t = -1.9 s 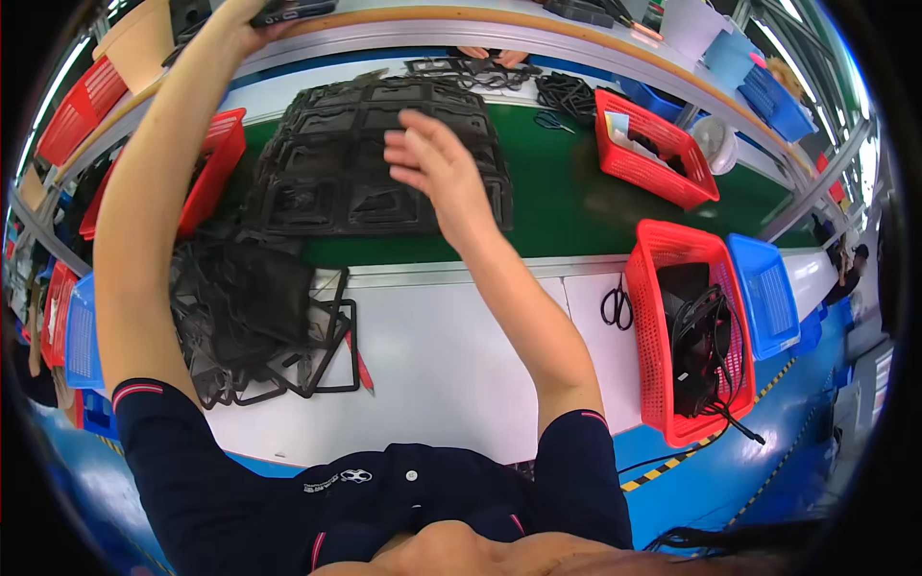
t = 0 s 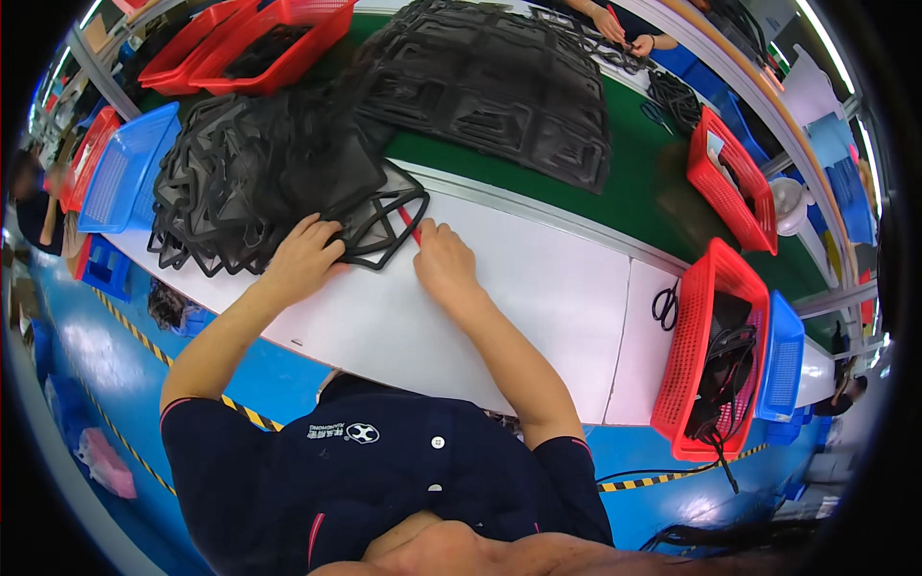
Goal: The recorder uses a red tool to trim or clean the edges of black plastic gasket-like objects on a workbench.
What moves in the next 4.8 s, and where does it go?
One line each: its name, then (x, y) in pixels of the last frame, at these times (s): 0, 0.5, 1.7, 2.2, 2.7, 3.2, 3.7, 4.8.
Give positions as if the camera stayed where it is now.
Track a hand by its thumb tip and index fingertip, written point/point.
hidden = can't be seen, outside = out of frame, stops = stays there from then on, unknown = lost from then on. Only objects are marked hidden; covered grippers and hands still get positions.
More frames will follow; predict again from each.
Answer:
red trimming blade: (411, 226) (551, 244) (512, 283) (511, 292) (494, 314) (673, 366) (598, 327) (499, 307)
black notched gasket: hidden hidden (454, 316) (451, 317) (444, 320) (403, 306) (444, 330) (447, 337)
translucent brown membrane scrap: hidden hidden (456, 326) (454, 325) (453, 317) (623, 332) (604, 326) (604, 326)
left hand: (342, 270)/(334, 253) (350, 188)/(354, 149) (423, 275)/(427, 277) (419, 281)/(426, 279) (421, 295)/(418, 292) (360, 285)/(352, 288) (383, 353)/(405, 331) (413, 301)/(422, 301)
right hand: (431, 255)/(431, 237) (555, 270)/(554, 258) (461, 284)/(453, 275) (450, 294)/(443, 288) (454, 298)/(455, 291) (648, 339)/(645, 335) (559, 320)/(554, 314) (447, 318)/(434, 314)

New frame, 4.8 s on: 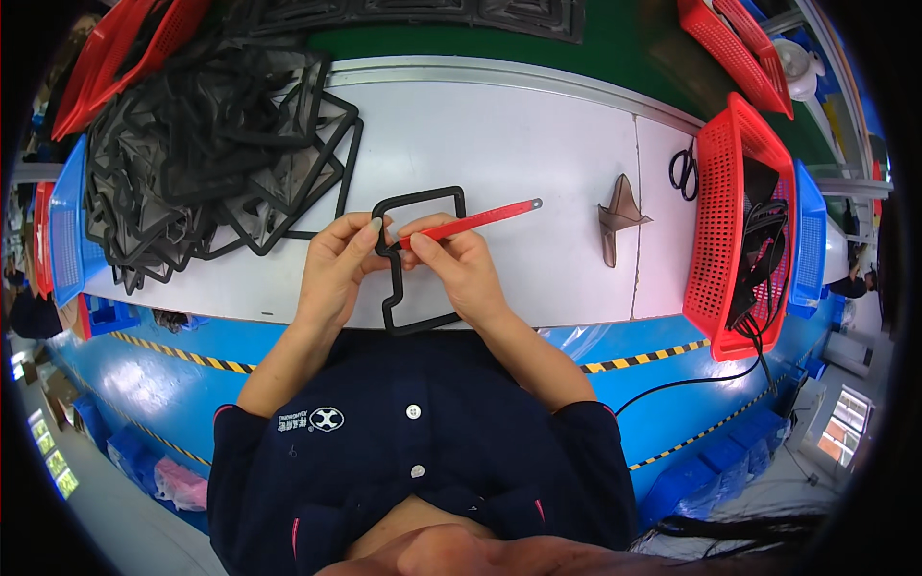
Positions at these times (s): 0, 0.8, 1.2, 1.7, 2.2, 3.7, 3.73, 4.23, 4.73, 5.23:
red trimming blade: (473, 222) (509, 204) (691, 222) (674, 219) (625, 228) (469, 191) (469, 194) (482, 219) (696, 236) (617, 242)
black notched gasket: (424, 261) (402, 251) (344, 229) (463, 170) stops
black notched gasket: hidden hidden hidden hidden hidden (393, 224) (394, 225) (398, 249) (330, 243) (390, 251)
stringy rubber trimming: hidden hidden hidden hidden hidden (393, 183) (393, 183) (556, 199) (645, 215) (630, 227)
left hand: (371, 227)/(385, 221) (335, 206)/(352, 203) (279, 190)/(292, 189) (398, 133)/(396, 128) (258, 96)/(252, 72) (371, 229)/(364, 190) (372, 229)/(364, 189) (392, 226)/(382, 210) (299, 223)/(300, 213) (344, 290)/(349, 265)
right hand: (417, 237)/(402, 235) (516, 247)/(498, 263) (660, 224)/(651, 224) (648, 221)/(648, 216) (586, 195)/(585, 181) (406, 197)/(384, 190) (404, 200)/(384, 192) (431, 206)/(421, 198) (673, 220)/(671, 216) (570, 223)/(559, 213)

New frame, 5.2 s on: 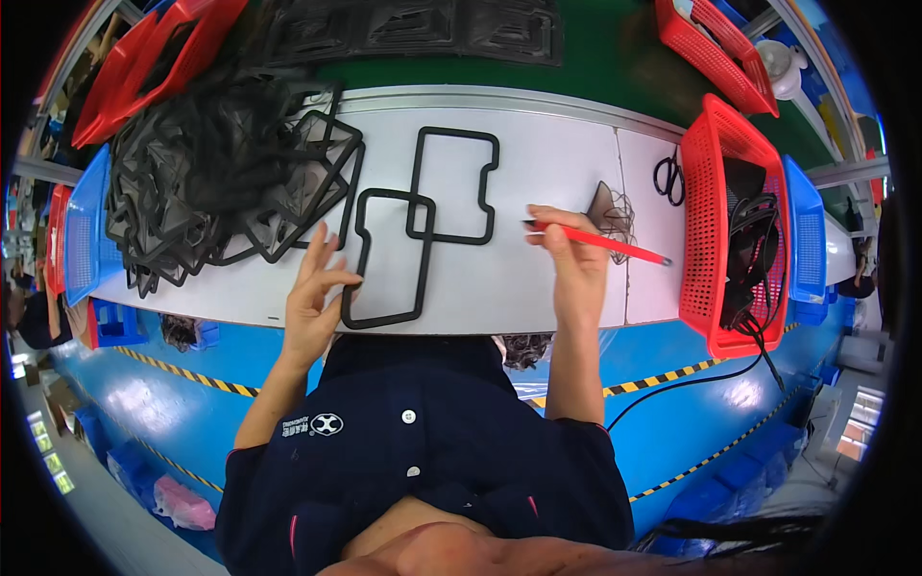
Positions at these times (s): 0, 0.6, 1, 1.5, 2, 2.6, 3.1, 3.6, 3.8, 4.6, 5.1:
red trimming blade: (598, 240) (441, 224) (436, 224) (429, 219) (452, 211) (684, 211) (420, 165) (486, 169) (476, 158) (549, 116) (533, 152)
black notched gasket: (452, 186) (452, 186) (452, 186) (452, 186) (452, 186) (452, 186) (452, 186) (459, 190) (460, 180) (460, 157) (460, 157)
black notched gasket: (389, 258) (396, 261) (396, 261) (396, 267) (398, 263) (346, 246) (392, 201) (457, 189) (459, 179) (460, 155) (460, 155)
left hand: (346, 294)/(352, 268) (345, 240)/(368, 236) (347, 239)/(368, 241) (353, 241)/(360, 253) (334, 227)/(350, 236) (302, 205)/(320, 203) (376, 223)/(351, 235) (421, 195)/(399, 202) (425, 186)/(405, 192) (331, 94)/(310, 76) (316, 106)/(315, 85)
right hand: (552, 225)/(542, 217) (394, 233)/(377, 232) (389, 233)/(373, 234) (399, 227)/(379, 234) (453, 237)/(434, 266) (655, 229)/(649, 223) (431, 202)/(449, 199) (486, 210)/(507, 214) (483, 195)/(502, 195) (541, 143)/(534, 158) (491, 158)/(478, 147)

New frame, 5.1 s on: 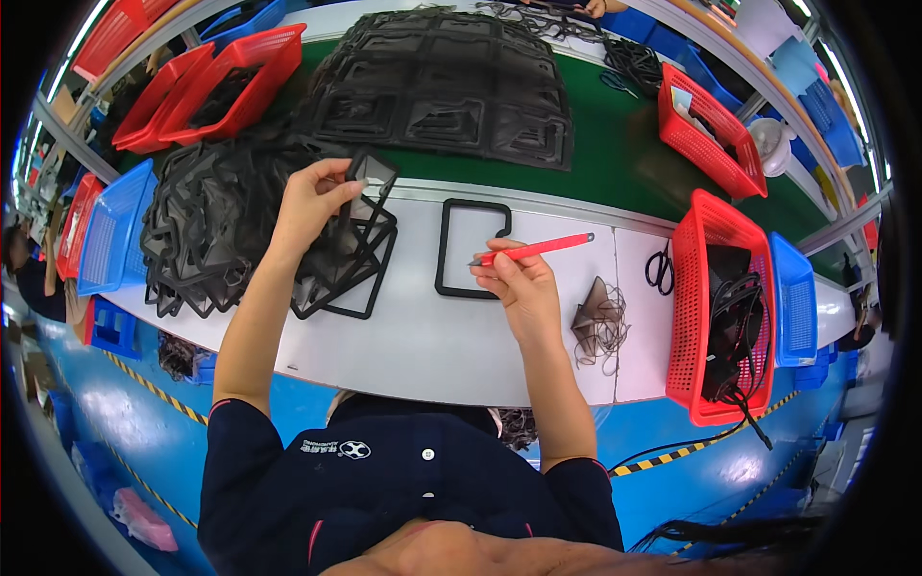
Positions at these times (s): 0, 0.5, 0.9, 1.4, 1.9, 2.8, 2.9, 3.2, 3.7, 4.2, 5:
red trimming blade: (536, 249) (475, 267) (475, 271) (478, 295) (629, 320) (457, 312) (453, 310) (451, 308) (443, 308) (654, 293) (454, 369)
black notched gasket: (363, 199) (394, 300) (398, 301) (400, 300) (363, 312) (407, 352) (404, 356) (404, 351) (408, 351) (377, 313) (418, 319)
stringy rubber trimming: (372, 180) (388, 331) (391, 331) (388, 332) (583, 270) (610, 322) (610, 322) (610, 322) (610, 322) hidden hidden
left hand: (356, 189)/(356, 170) (384, 283)/(386, 264) (387, 286)/(386, 266) (390, 292)/(386, 268) (325, 279)/(326, 261) (361, 330)/(373, 313) (365, 322)/(381, 314) (372, 319)/(390, 320) (375, 320)/(391, 322) (316, 298)/(331, 304) (380, 346)/(380, 321)
right hand: (501, 253)/(491, 243) (426, 270)/(412, 261) (432, 275)/(416, 264) (413, 285)/(410, 274) (602, 292)/(600, 284) (420, 320)/(410, 315) (416, 319)/(406, 314) (411, 318)/(400, 311) (410, 318)/(398, 315) (646, 315)/(631, 321) (398, 355)/(392, 334)

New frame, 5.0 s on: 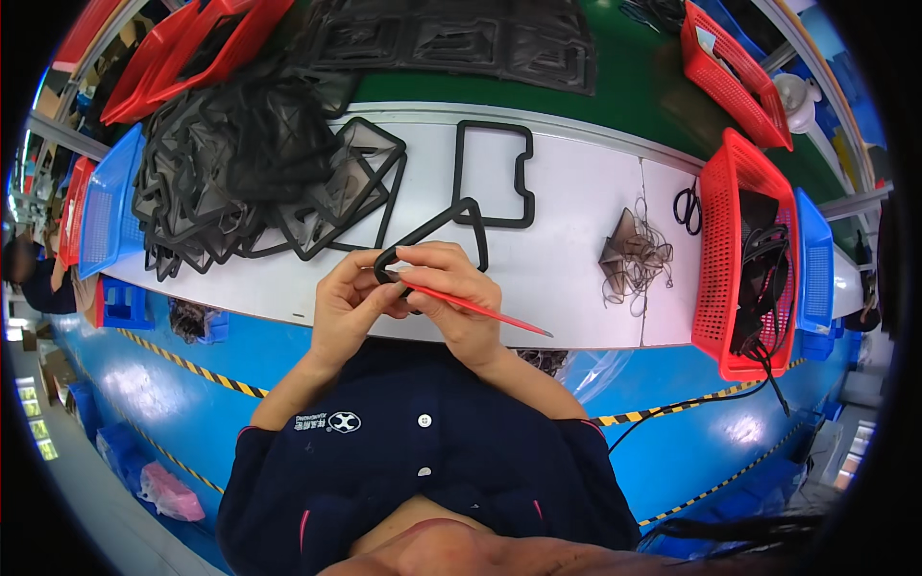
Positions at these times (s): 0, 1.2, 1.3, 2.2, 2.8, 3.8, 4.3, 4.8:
red trimming blade: (477, 308) (665, 261) (661, 260) (441, 252) (533, 143) (596, 159) (615, 203) (609, 198)
black notched gasket: (435, 252) (413, 262) (412, 261) (447, 259) (501, 166) stops
left hand: (393, 283)/(392, 256) (359, 241)/(358, 217) (359, 240)/(358, 214) (396, 240)/(395, 192) (473, 171)/(442, 200) (464, 143)/(436, 162) (442, 133)/(434, 145) (351, 186)/(345, 170)
right hand: (413, 293)/(406, 269) (631, 248)/(629, 240) (632, 246)/(630, 239) (427, 284)/(445, 284) (533, 171)/(543, 191) (556, 157)/(553, 158) (585, 175)/(571, 162) (571, 184)/(550, 176)

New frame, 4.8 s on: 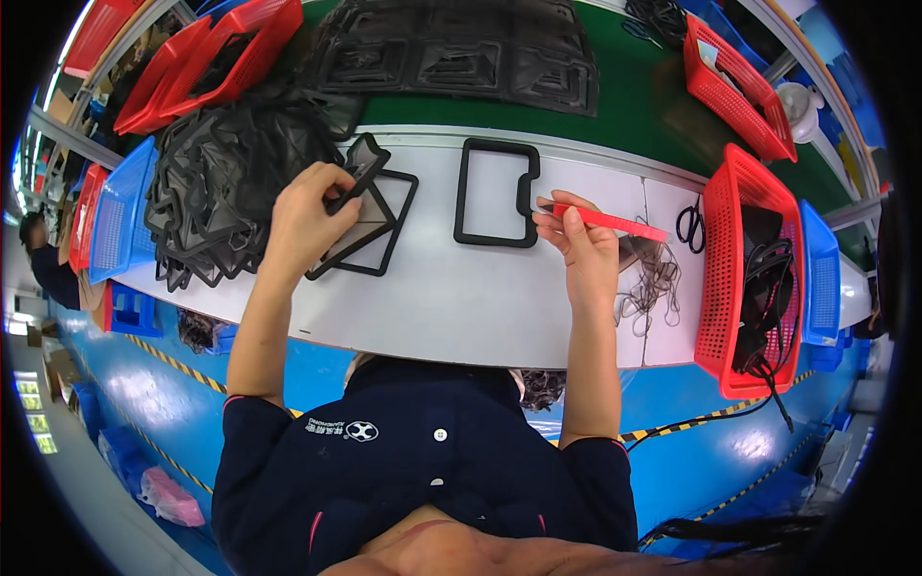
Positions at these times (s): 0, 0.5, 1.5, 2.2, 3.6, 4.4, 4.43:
red trimming blade: (608, 220) (517, 270) (499, 282) (650, 326) (504, 299) (483, 293) (482, 293)
black notched gasket: (353, 176) (427, 328) (440, 312) (420, 279) (462, 324) (452, 329) (452, 329)
black gasket with membrane: (350, 230) (370, 276) stops
thin brown membrane scrap: hidden (431, 334) (433, 337) (550, 294) (650, 271) stops
left hand: (356, 209)/(350, 194) (425, 322)/(432, 287) (426, 302)/(426, 270) (366, 269)/(363, 263) (419, 300)/(426, 290) stops
right hand: (570, 207)/(550, 199) (484, 274)/(461, 278) (443, 285)/(433, 276) (615, 291)/(616, 283) (459, 306)/(448, 300) (450, 301)/(435, 300) (451, 301)/(436, 301)

